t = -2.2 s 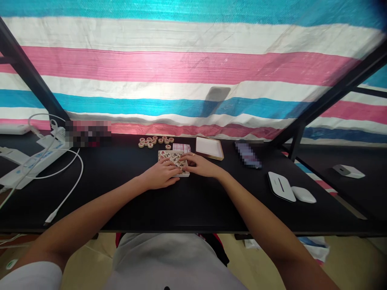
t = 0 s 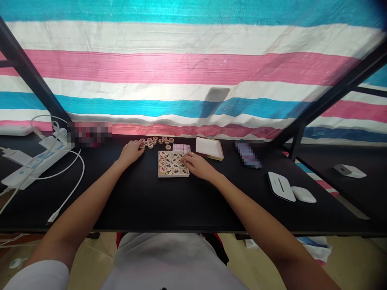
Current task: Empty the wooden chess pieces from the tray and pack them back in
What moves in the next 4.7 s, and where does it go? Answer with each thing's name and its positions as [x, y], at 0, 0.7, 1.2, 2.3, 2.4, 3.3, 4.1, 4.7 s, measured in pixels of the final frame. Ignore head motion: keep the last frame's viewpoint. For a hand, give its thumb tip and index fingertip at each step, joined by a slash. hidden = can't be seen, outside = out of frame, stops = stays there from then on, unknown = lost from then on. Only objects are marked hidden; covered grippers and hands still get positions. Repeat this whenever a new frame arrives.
round wooden chess piece: [141, 146] [160, 158] hidden hidden hidden hidden hidden hidden
round wooden chess piece: [151, 146] [151, 146] [151, 146] [151, 146] [151, 146] [151, 146] [153, 150] [162, 163]
left hand: [144, 148]/[144, 145] [169, 157]/[168, 157] [170, 161]/[173, 157] [167, 158]/[169, 154] [166, 158]/[169, 154] [149, 151]/[150, 145] [153, 152]/[151, 152] [168, 162]/[169, 164]

